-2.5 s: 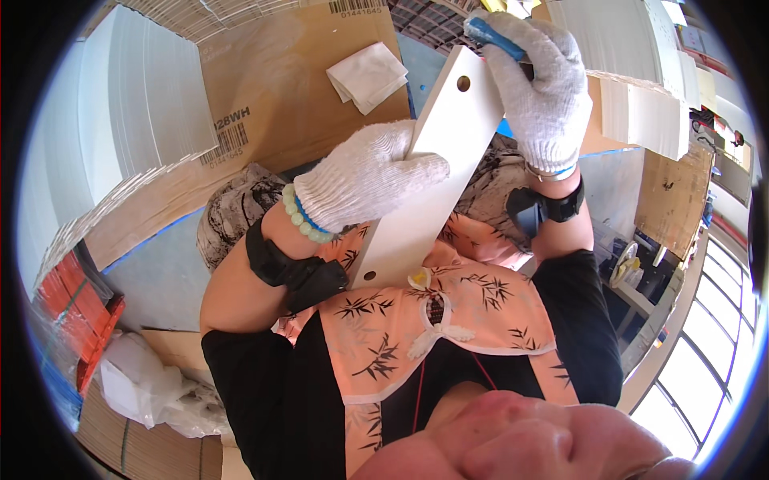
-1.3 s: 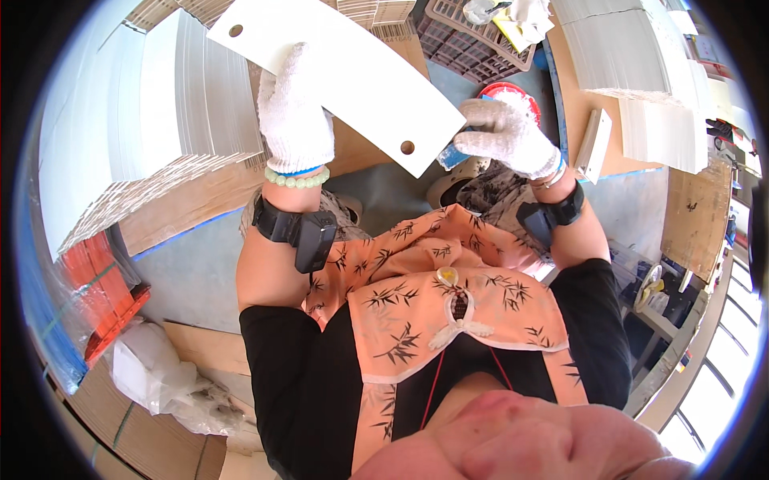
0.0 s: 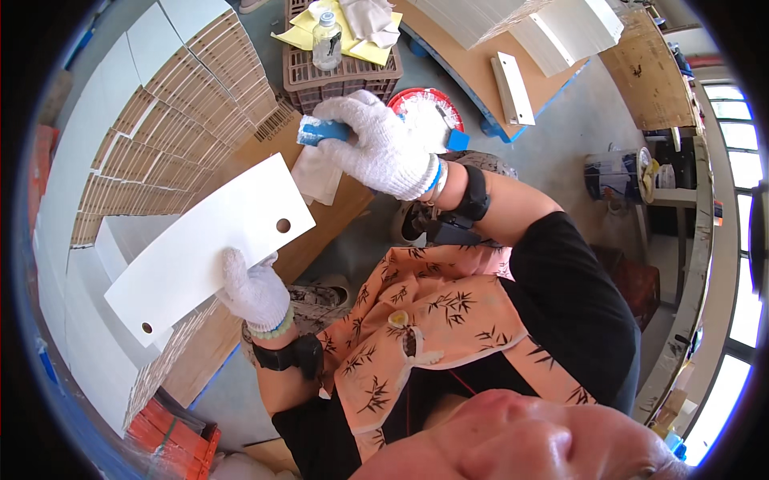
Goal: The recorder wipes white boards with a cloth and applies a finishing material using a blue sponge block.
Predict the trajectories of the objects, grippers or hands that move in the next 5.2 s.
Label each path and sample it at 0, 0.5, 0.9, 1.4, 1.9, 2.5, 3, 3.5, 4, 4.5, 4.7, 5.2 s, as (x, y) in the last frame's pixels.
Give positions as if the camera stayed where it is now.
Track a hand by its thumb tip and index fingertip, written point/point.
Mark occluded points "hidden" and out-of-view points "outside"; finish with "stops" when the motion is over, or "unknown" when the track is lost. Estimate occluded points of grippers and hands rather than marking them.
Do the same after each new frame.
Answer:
white board with two holes: (207, 244) (212, 250) (219, 250) (222, 250) (223, 253) (221, 252) (220, 251) (213, 253) (196, 258) stops
small blue sponge block: (322, 131) (322, 130) (332, 125) (330, 140) (329, 144) (332, 136) (332, 142) (326, 157) (337, 170) (325, 183) stops
left hand: (224, 249)/(214, 227) (227, 252)/(210, 237) (250, 244)/(222, 219) (248, 249)/(218, 222) (243, 258)/(212, 220) (240, 261)/(212, 219) (243, 256)/(221, 216) (228, 259)/(205, 227) (210, 254)/(199, 229) (216, 251)/(202, 233) stops
right hand: (328, 148)/(323, 116) (326, 149)/(329, 119) (341, 145)/(334, 110) (333, 158)/(323, 123) (335, 162)/(322, 126) (340, 155)/(327, 123) (342, 157)/(324, 126) (332, 159)/(319, 142) (341, 153)/(325, 157) (334, 176)/(313, 165) (336, 181)/(312, 168) (334, 192)/(318, 175)

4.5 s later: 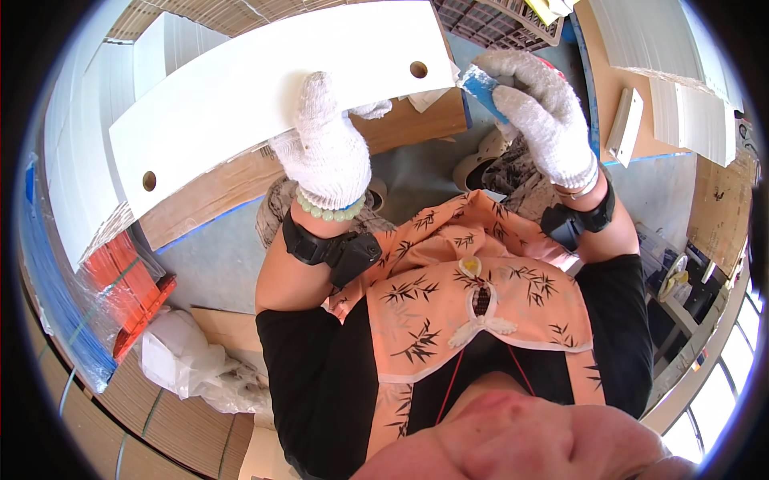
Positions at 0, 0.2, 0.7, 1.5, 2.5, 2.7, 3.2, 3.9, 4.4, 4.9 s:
white board with two holes: (276, 84) (278, 84) (278, 88) (266, 83) (417, 75) (421, 86) (331, 60) (308, 69) stops
small blue sponge block: (483, 91) (478, 96) (481, 97) (490, 99) (493, 104) (500, 81) (496, 80) (476, 109) (474, 109) (470, 103)
left hand: (310, 86)/(295, 60) (316, 87)/(303, 56) (318, 89)/(308, 58) (356, 77)/(351, 55) (467, 97)/(404, 32) (433, 112)/(456, 54) (304, 69)/outside (264, 59)/outside (249, 65)/outside (253, 61)/outside
right hand: (502, 92)/(478, 66) (499, 98)/(476, 68) (487, 106)/(478, 79) (500, 109)/(486, 84) (528, 109)/(480, 75) (541, 88)/(486, 55) (512, 90)/(495, 50) (479, 127)/(464, 94) (476, 128)/(464, 94) (473, 123)/(462, 84)

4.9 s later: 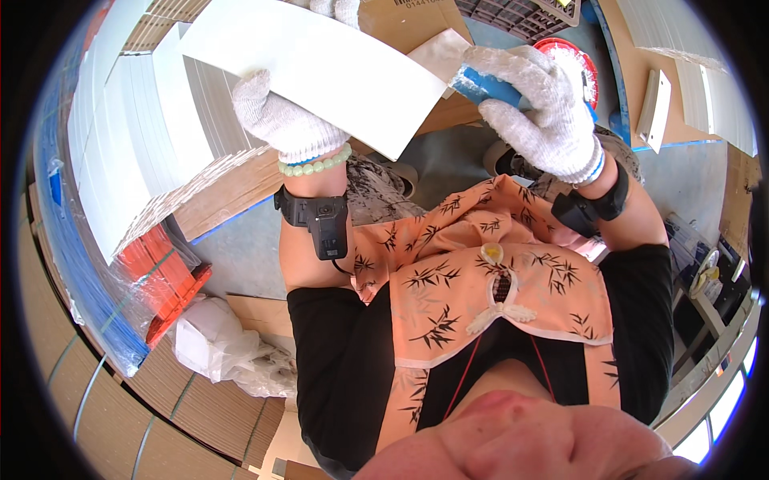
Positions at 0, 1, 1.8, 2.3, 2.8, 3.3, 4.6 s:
white board with two holes: (317, 64) (319, 69) (323, 69) (315, 70) (292, 76) (274, 79) (268, 87)
small blue sponge block: (483, 86) (481, 79) (472, 77) (469, 70) (471, 68) (458, 102) (454, 102)
left hand: (265, 63)/outside (260, 64)/outside (246, 70)/outside (245, 71)/outside (280, 98)/outside (239, 82)/(231, 16) (267, 96)/(219, 23)
right hand: (488, 106)/(472, 67) (484, 99)/(472, 57) (477, 95)/(469, 47) (466, 93)/(459, 43) (470, 95)/(464, 45) (478, 94)/(449, 72) (471, 105)/(447, 76)

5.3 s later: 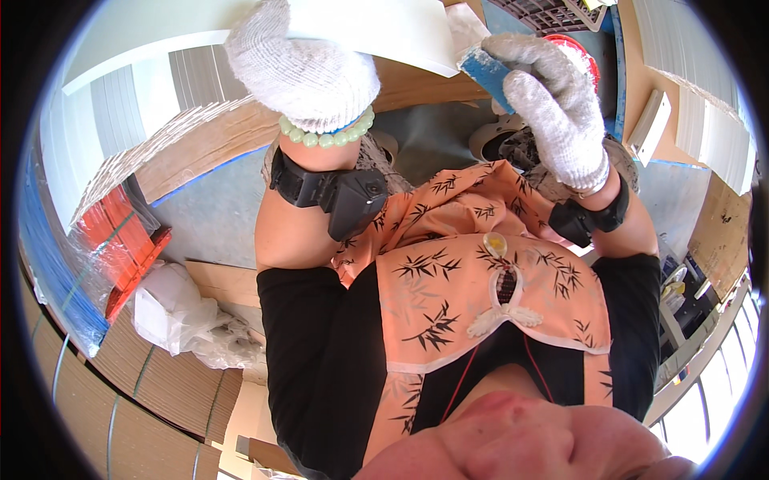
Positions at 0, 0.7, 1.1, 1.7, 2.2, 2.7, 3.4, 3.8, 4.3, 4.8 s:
white board with two holes: (270, 17) (272, 17) (274, 14) (277, 11) outside (500, 28) outside (455, 30) (499, 51) (495, 53)
small blue sponge block: (488, 76) (489, 79) (490, 83) (489, 88) (557, 51) (597, 20) (631, 97) (545, 119) (539, 112) (536, 113)
left hand: (279, 7)/outside (281, 0)/outside outside (283, 2)/outside (396, 27)/outside (507, 122)/(529, 26) (444, 25)/outside (436, 68)/outside (478, 79)/(515, 32) (476, 77)/(505, 29)
right hand: (511, 79)/(484, 47) (497, 96)/(484, 55) (500, 101)/(487, 65) (487, 107)/(478, 75) (560, 64)/(560, 35) (598, 39)/(602, 9) (637, 103)/(631, 92) (545, 119)/(544, 117) (541, 115)/(539, 112) (546, 117)/(538, 112)

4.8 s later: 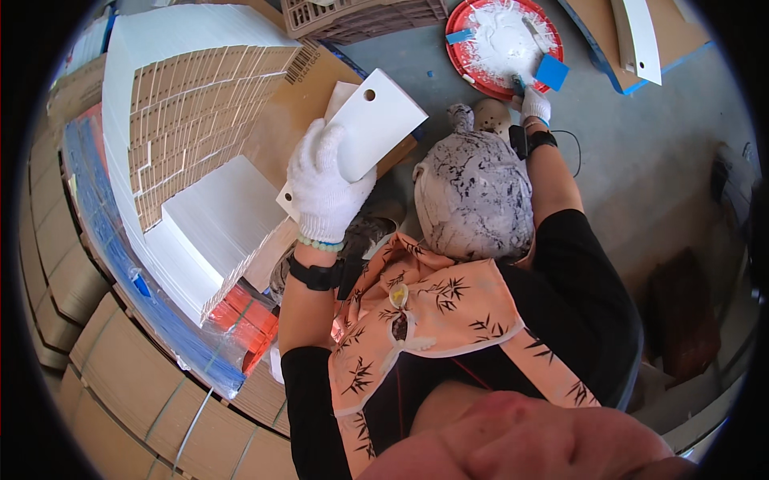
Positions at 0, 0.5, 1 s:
white board with two holes: (354, 142) (361, 129) (369, 83)
left hand: (363, 164)/(338, 126) (368, 150)/(353, 107) (397, 84)/(398, 43)
right hand: (529, 84)/(521, 84) (533, 76)/(539, 74) (453, 79)/(415, 29)

